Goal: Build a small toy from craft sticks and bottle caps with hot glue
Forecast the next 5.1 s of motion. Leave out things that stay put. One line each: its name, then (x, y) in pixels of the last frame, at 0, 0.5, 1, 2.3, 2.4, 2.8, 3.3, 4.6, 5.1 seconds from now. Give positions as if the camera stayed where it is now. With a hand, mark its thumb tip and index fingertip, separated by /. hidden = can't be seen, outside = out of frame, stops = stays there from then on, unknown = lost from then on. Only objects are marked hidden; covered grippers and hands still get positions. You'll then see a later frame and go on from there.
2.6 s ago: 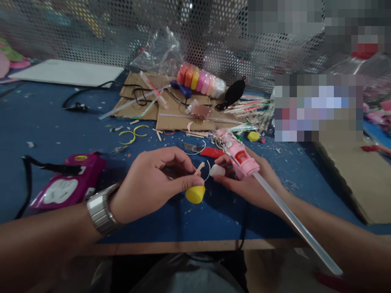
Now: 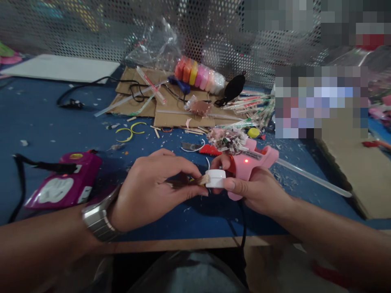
pink hot glue gun: (248, 159) (248, 160) (247, 161) (250, 167) stops
white bottle cap wheel: (216, 178) (216, 180) (216, 183) (216, 184) (216, 184) (216, 185) stops
left hand: (211, 187)/(201, 184) (201, 182)/(202, 184) (202, 181)/(202, 186) (200, 181)/(201, 188) (199, 181)/(200, 188) stops
right hand: (219, 182)/(218, 178) (219, 184)/(217, 178) (219, 191)/(224, 178) (212, 205)/(221, 191) (213, 206)/(221, 192) (213, 205)/(221, 191) (213, 206)/(221, 192) (213, 206)/(220, 193) (213, 208)/(217, 192)

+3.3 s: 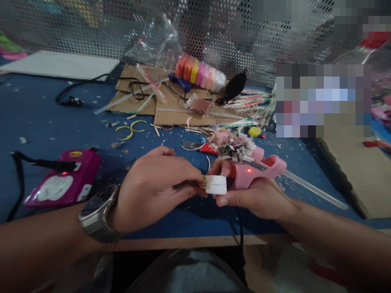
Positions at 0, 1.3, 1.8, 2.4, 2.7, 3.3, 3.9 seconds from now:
right hand: (214, 205)/(222, 191) (213, 205)/(220, 192) (214, 207)/(217, 190) (214, 208)/(218, 190) (213, 208)/(216, 191) stops

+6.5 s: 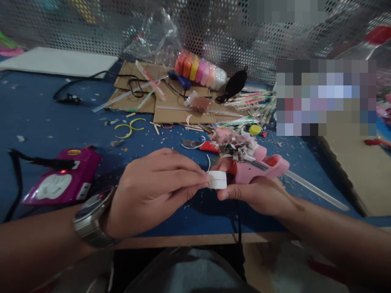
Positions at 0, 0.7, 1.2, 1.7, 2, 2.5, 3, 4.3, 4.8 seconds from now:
pink hot glue gun: (254, 164) (253, 166) (255, 152) (261, 143) (259, 145) (254, 142) (251, 146) (251, 147) (254, 146)
craft stick frame with yellow cap: (189, 186) (190, 188) (191, 172) (195, 163) (192, 162) (192, 167) (193, 171) (193, 175) (190, 166)
white bottle cap wheel: (218, 180) (217, 182) (221, 166) (231, 154) (228, 156) (218, 171) (214, 176) (217, 185) (213, 170)
left hand: (202, 180)/(211, 185) (202, 182)/(213, 192) (199, 181)/(203, 155) (207, 177)/(198, 153) (201, 170)/(199, 160) (194, 174)/(196, 169) (191, 176)/(194, 173) (193, 181)/(199, 177) (191, 172)/(197, 162)
right hand: (210, 197)/(219, 182) (210, 203)/(219, 184) (221, 177)/(220, 160) (234, 160)/(225, 147) (229, 165)/(226, 152) (231, 145)/(223, 148) (226, 152)/(220, 153) (226, 154)/(221, 154) (228, 151)/(221, 152)

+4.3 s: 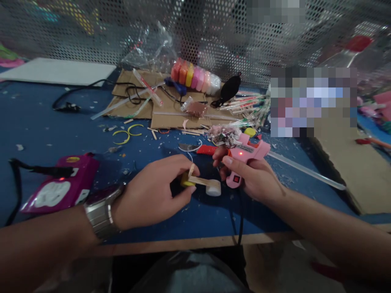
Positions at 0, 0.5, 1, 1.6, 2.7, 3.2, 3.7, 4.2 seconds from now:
pink hot glue gun: (243, 151) (246, 150) (250, 143) (259, 135) (247, 143) (255, 155) (266, 169) (269, 179)
craft stick frame with yellow cap: (190, 178) (187, 170) (188, 172) (188, 172) (189, 171) (189, 171) (188, 184) (188, 186)
white bottle cap wheel: (213, 188) (209, 174) (211, 174) (211, 174) (211, 173) (209, 176) (191, 205) (191, 207)
left hand: (190, 184)/(196, 180) (188, 176)/(194, 165) (196, 177)/(194, 168) (194, 180)/(192, 163) (193, 171)/(193, 167) (191, 169)/(194, 175) (190, 167)/(198, 170) (191, 166)/(200, 172)
right hand: (220, 157)/(217, 157) (222, 155)/(216, 155) (232, 144)/(224, 153) (242, 137)/(238, 151) (245, 143)/(252, 144) (267, 163)/(267, 161) (264, 176)/(271, 175) (231, 138)/(232, 143)

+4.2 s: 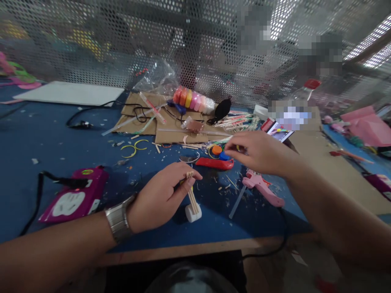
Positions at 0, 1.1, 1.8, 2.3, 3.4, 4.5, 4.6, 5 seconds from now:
craft stick frame with yellow cap: (191, 194) (190, 196) (190, 192) (189, 206) (186, 209) (189, 209) (189, 208) (192, 208)
white bottle cap wheel: (194, 212) (192, 215) (192, 210) (182, 235) (182, 241) (189, 245) (191, 245) (195, 240)
short wooden stick: hidden hidden (216, 152) (199, 172) (193, 174) (195, 175) (198, 171) (203, 174)
left hand: (194, 176)/(200, 181) (194, 178)/(202, 183) (194, 175)/(201, 179) (201, 185)/(203, 191) (200, 180)/(197, 197) (206, 182)/(203, 190) (205, 181)/(203, 188) (205, 187)/(202, 189)
right hand: (226, 151)/(227, 156) (196, 148)/(193, 150) (222, 151)/(208, 152) (204, 174)/(202, 171) (206, 178)/(197, 178) (209, 178)/(199, 178) (213, 171)/(202, 170) (214, 174)/(204, 174)

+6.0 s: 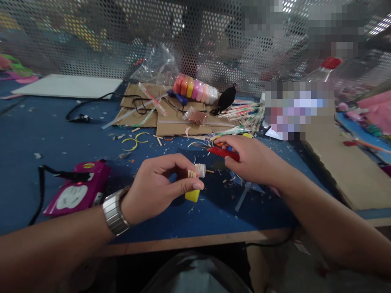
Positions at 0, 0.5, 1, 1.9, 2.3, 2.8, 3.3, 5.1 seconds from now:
pink hot glue gun: (272, 190) (272, 190) (272, 190) (272, 190) (272, 190) (267, 171) (333, 127) (242, 167)
craft stick frame with yellow cap: (193, 186) (194, 177) (194, 176) (199, 189) (199, 187) (199, 185) (198, 184) (180, 204)
white bottle cap wheel: (200, 170) (198, 167) (195, 162) (196, 166) (197, 165) (198, 165) (201, 167) hidden
red utility knife: (221, 152) (223, 140) (223, 155) (228, 162) stops
short wooden stick: (209, 171) (209, 171) (209, 171) (208, 167) (218, 176) stops
left hand: (208, 181)/(195, 181) (194, 156)/(192, 158) (192, 160)/(194, 158) (205, 188)/(210, 188) (204, 185)/(211, 185) (204, 184)/(209, 183) (200, 178)/(204, 179) (206, 192)/(197, 188)
right hand: (226, 157)/(214, 144) (227, 144)/(219, 144) (221, 161)/(216, 149) (217, 168)/(220, 171) (256, 156)/(264, 158) (261, 179)/(269, 171) (312, 137)/(309, 153) (241, 188)/(233, 188)

